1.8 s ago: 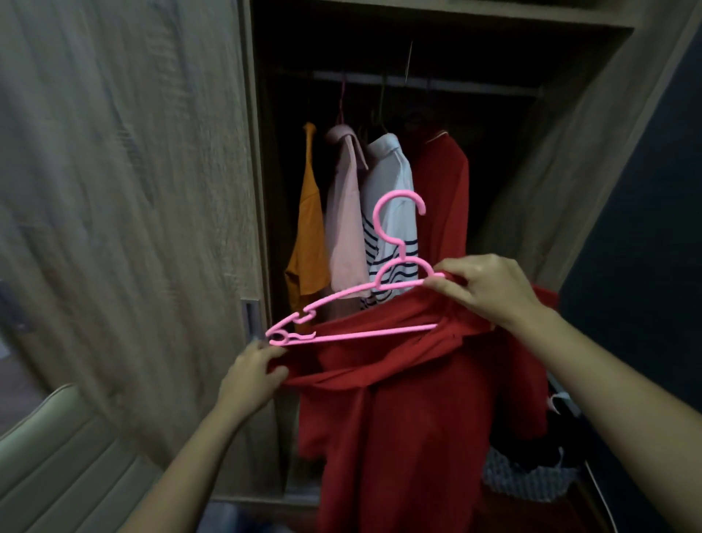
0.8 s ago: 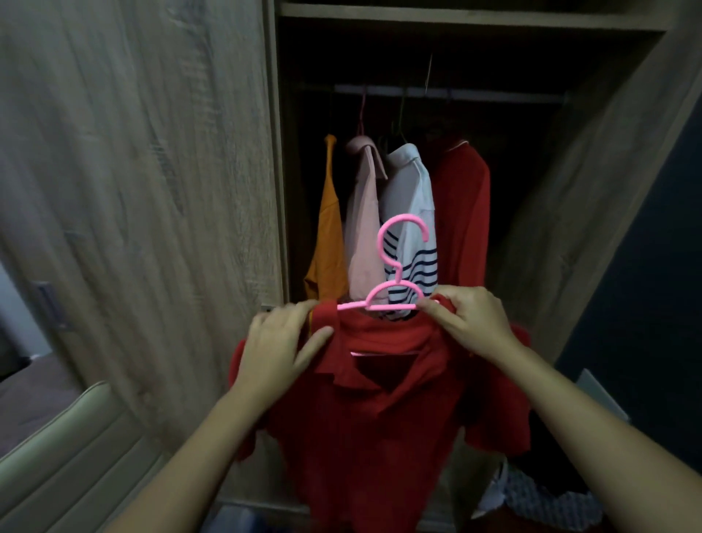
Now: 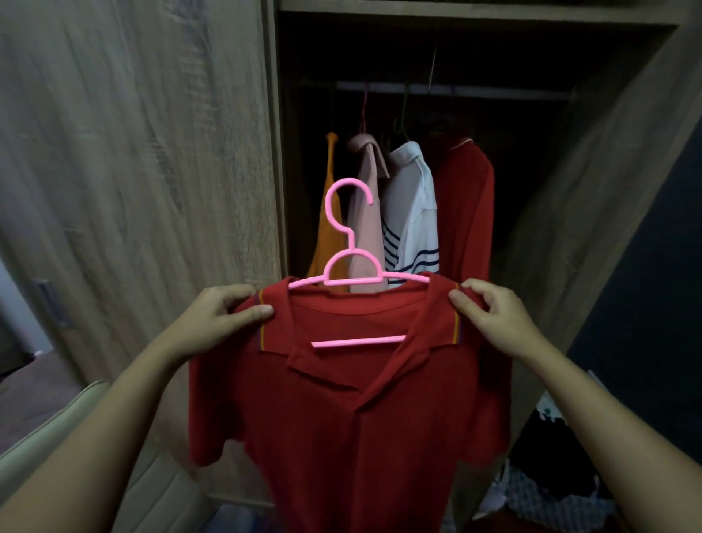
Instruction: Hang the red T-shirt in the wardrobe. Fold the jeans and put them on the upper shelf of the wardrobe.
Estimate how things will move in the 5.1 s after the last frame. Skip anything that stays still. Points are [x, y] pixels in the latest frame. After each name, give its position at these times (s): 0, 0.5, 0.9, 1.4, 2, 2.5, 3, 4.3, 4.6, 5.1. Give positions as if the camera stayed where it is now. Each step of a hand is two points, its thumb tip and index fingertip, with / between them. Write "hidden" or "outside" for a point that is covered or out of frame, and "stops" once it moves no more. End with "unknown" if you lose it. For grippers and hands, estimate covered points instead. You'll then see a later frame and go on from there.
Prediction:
red collared T-shirt: [356, 418] [389, 359] [429, 297] [518, 166] [573, 177] [570, 158] [576, 150] outside stops
pink plastic hanger: [353, 275] [382, 264] [408, 256] [510, 220] [527, 176] [515, 125] [502, 139] hidden hidden hidden
blue jeans: [233, 521] [233, 521] [233, 521] [233, 521] [233, 521] [233, 521] [233, 521] [233, 521] [233, 521] outside
left hand: [281, 308]/[271, 321] [298, 283]/[277, 309] [323, 294]/[300, 309] [489, 253]/[464, 249] [502, 178]/[504, 155] [493, 173]/[482, 149] [494, 176]/[480, 147] [300, 482]/[270, 452] outside outside
right hand: [447, 291]/[451, 300] [460, 276]/[460, 277] [482, 255]/[485, 242] [478, 203]/[462, 224] [534, 197]/[525, 175] [523, 146]/[523, 136] [515, 164]/[517, 147] [327, 436]/[320, 409] outside/[242, 522] outside

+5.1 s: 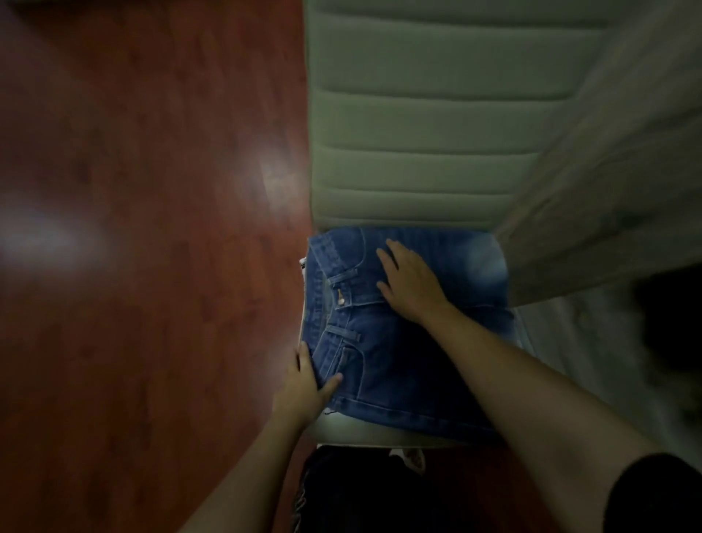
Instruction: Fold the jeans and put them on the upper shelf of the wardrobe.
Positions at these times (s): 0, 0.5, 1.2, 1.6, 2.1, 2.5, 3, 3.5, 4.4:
blue jeans: [400, 341] [401, 342] outside hidden hidden hidden hidden hidden hidden
left hand: [339, 372]/[300, 338] [340, 380]/[300, 337] outside unknown
right hand: [380, 276]/[385, 243] [362, 265]/[372, 240] outside unknown

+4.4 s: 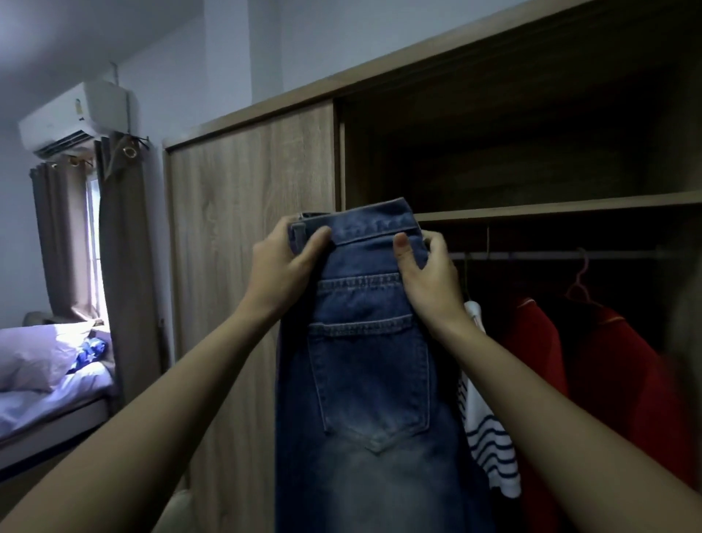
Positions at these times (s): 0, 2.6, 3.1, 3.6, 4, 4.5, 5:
blue jeans: [373, 385] hidden outside outside outside outside outside

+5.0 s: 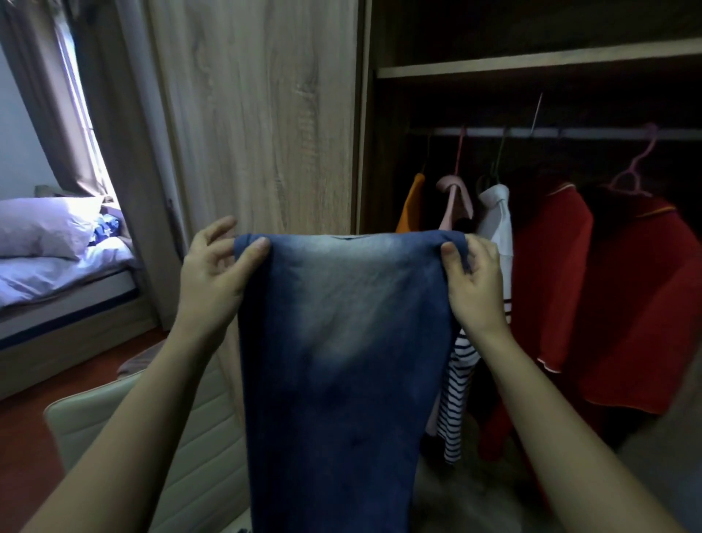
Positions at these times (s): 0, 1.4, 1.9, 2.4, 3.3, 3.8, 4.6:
blue jeans: [340, 379] hidden hidden [311, 400] [318, 416] [341, 399] [333, 398]

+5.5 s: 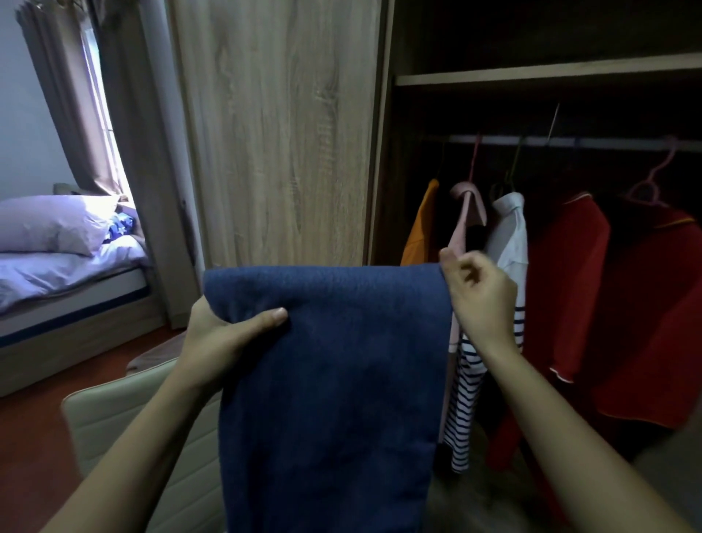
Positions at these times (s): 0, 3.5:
blue jeans: [335, 390] [299, 350]
left hand: [280, 307]/[268, 291] [224, 306]/[197, 312]
right hand: [448, 251]/[453, 263] [394, 292]/[393, 309]

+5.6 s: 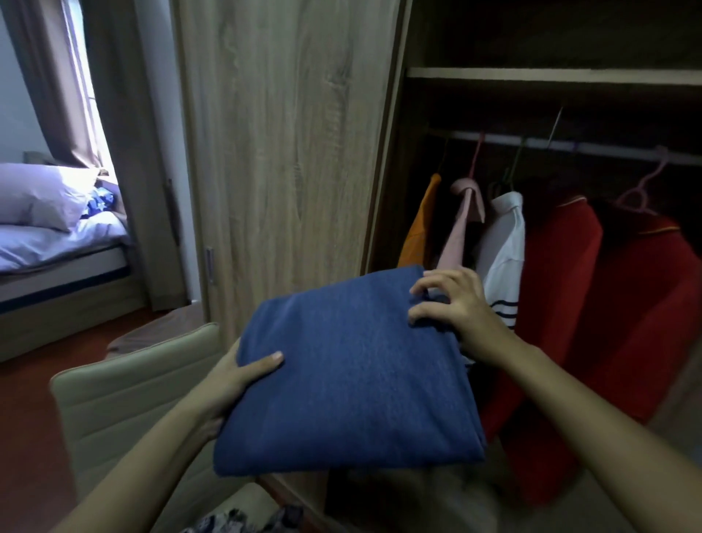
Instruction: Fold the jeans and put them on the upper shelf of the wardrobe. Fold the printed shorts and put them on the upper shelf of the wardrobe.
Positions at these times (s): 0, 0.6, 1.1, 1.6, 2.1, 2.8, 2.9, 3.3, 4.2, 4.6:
blue jeans: [351, 374] [354, 349] [547, 146] outside [675, 75] outside outside outside [692, 61] hidden
left hand: [285, 357]/[273, 328] [318, 325]/[289, 283] [473, 137]/[430, 78] outside [603, 40]/[563, 49] [623, 42]/outside [658, 39]/outside [665, 57]/[697, 12] [421, 268]/[404, 245] [257, 477]/[234, 453]
right hand: [414, 327]/[406, 306] [419, 326]/[436, 305] [686, 142]/[679, 126] outside outside outside outside outside [445, 276]/[450, 249] [281, 457]/[291, 438]

